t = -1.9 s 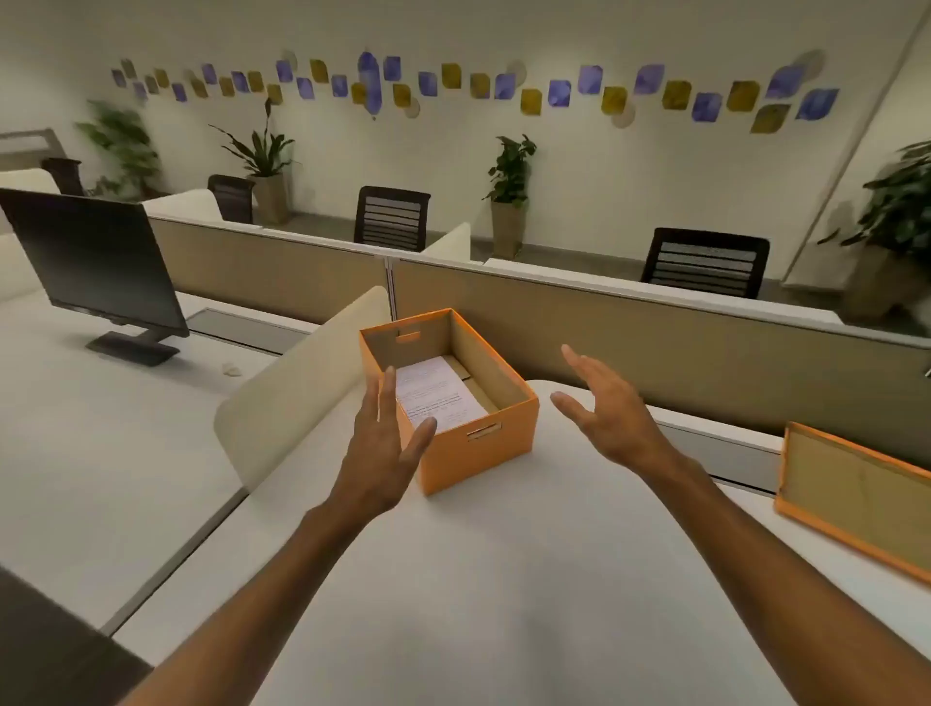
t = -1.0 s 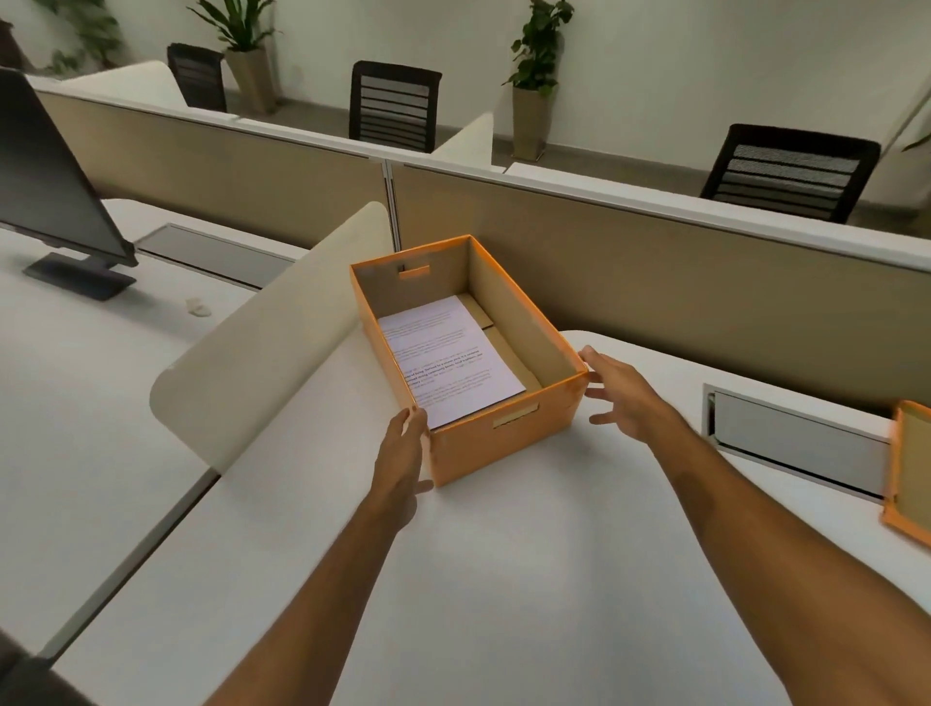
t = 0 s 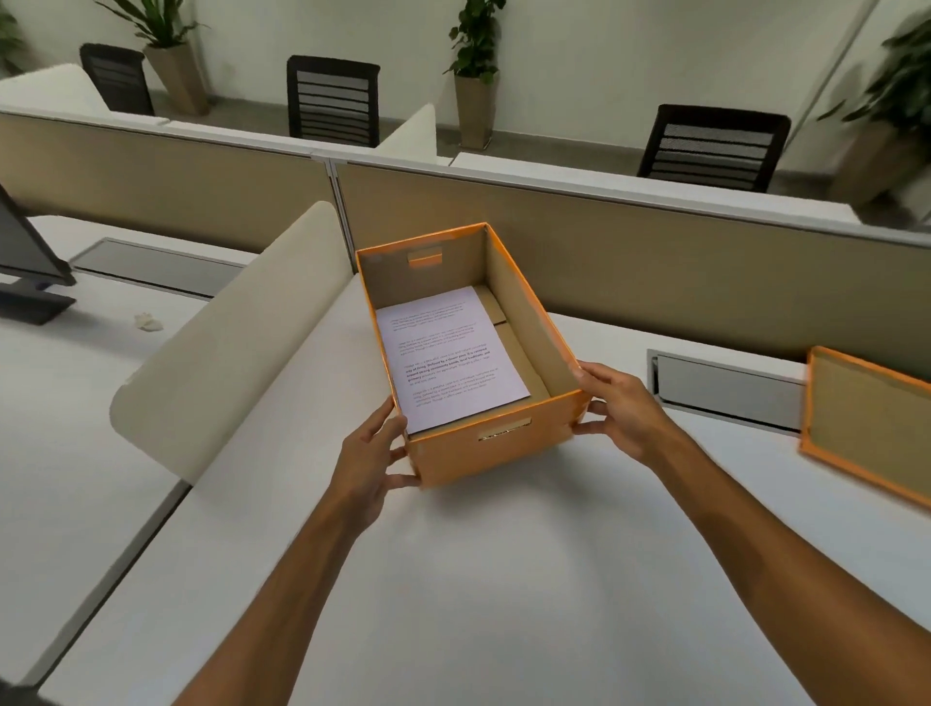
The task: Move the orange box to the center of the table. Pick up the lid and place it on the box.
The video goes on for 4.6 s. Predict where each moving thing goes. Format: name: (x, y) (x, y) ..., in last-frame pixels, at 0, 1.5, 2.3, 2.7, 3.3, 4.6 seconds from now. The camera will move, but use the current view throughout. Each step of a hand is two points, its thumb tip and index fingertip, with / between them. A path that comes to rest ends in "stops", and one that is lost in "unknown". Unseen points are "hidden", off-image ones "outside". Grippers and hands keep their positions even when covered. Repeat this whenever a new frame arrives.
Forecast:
orange cardboard box: (468, 355) (685, 595) (677, 596) (614, 550) stops
left hand: (404, 412)/(400, 395) outside outside outside outside outside
right hand: (577, 370)/(564, 365) outside outside outside outside outside

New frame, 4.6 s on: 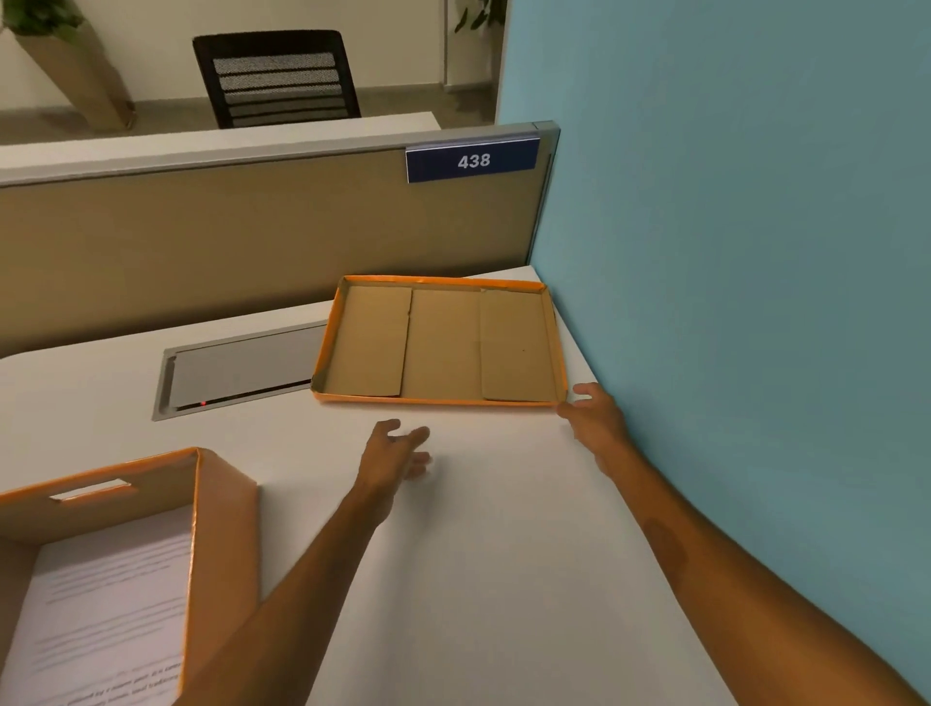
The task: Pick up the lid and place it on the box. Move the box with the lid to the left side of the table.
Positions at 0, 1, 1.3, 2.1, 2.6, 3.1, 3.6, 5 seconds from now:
orange box lid: (441, 342) (427, 341) (401, 329) (464, 360) (399, 427) (109, 565) outside outside
left hand: (426, 431)/(404, 426) (418, 403)/(390, 384) (396, 404)/(362, 379) (400, 575)/(351, 498) outside/(171, 634) outside outside outside
right hand: (554, 405)/(569, 392) (557, 413)/(571, 411) (484, 480)/(502, 430) (628, 601)/(644, 573) (613, 666)/(628, 554) outside/(292, 639) outside outside

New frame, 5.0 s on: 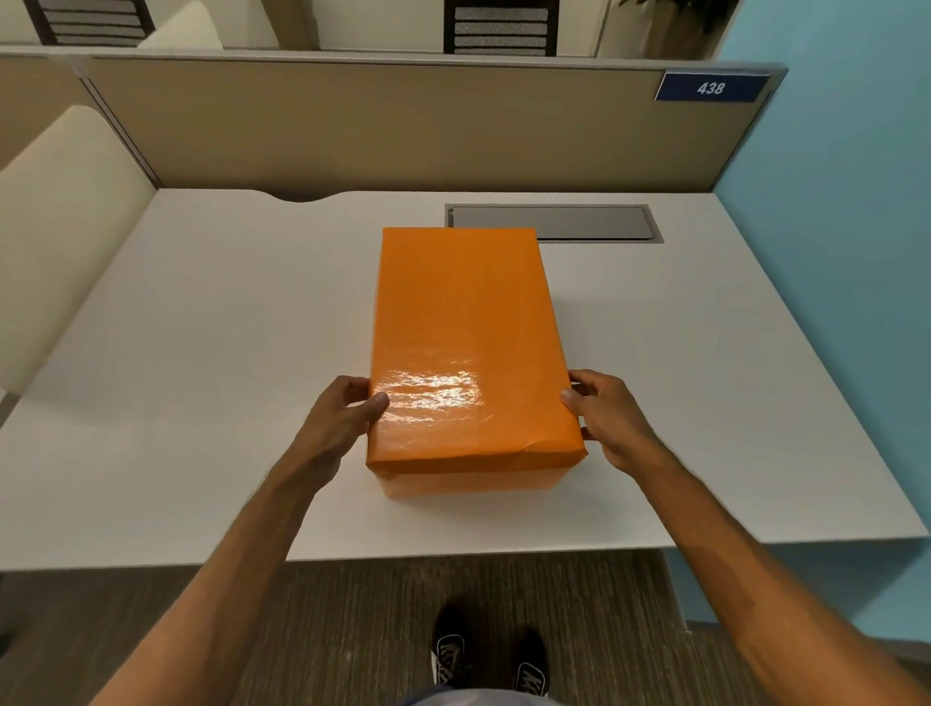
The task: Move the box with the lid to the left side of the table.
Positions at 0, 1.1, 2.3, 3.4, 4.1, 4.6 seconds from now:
orange cardboard box: (474, 483) (469, 481) (454, 462) (169, 338) (131, 298) (124, 290)
orange box lid: (470, 346) (470, 347) (441, 329) (172, 229) (137, 200) (127, 193)
left hand: (386, 391)/(375, 383) (389, 320)/(376, 304) (349, 350)/(349, 335) (77, 242)/(90, 237) (51, 210)/(68, 208) (36, 194)/(44, 198)
right hand: (563, 386)/(563, 369) (542, 333)/(559, 301) (527, 342)/(527, 317) (240, 237)/(271, 225) (199, 209)/(234, 202) (200, 207)/(233, 208)

